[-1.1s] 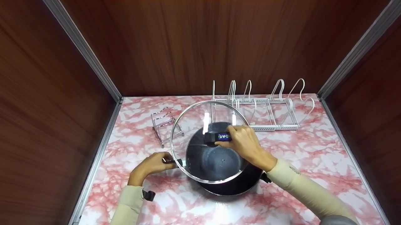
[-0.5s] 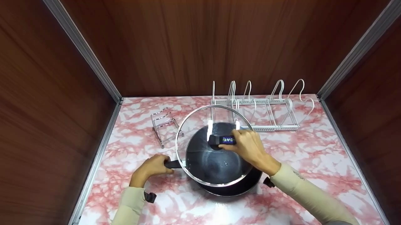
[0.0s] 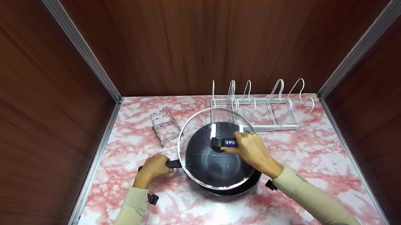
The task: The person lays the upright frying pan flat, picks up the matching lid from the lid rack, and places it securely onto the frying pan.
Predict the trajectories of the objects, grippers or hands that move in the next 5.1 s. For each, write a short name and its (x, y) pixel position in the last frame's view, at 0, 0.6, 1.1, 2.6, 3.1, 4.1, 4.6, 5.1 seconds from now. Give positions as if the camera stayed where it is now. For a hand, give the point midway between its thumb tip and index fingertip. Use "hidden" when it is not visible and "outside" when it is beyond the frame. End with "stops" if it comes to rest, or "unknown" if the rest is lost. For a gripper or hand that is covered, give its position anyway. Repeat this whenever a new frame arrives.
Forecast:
glass pan lid with black handle: (218, 148) (219, 152) (220, 155) (222, 158) stops
right hand: (232, 143) (233, 146) (235, 149) stops

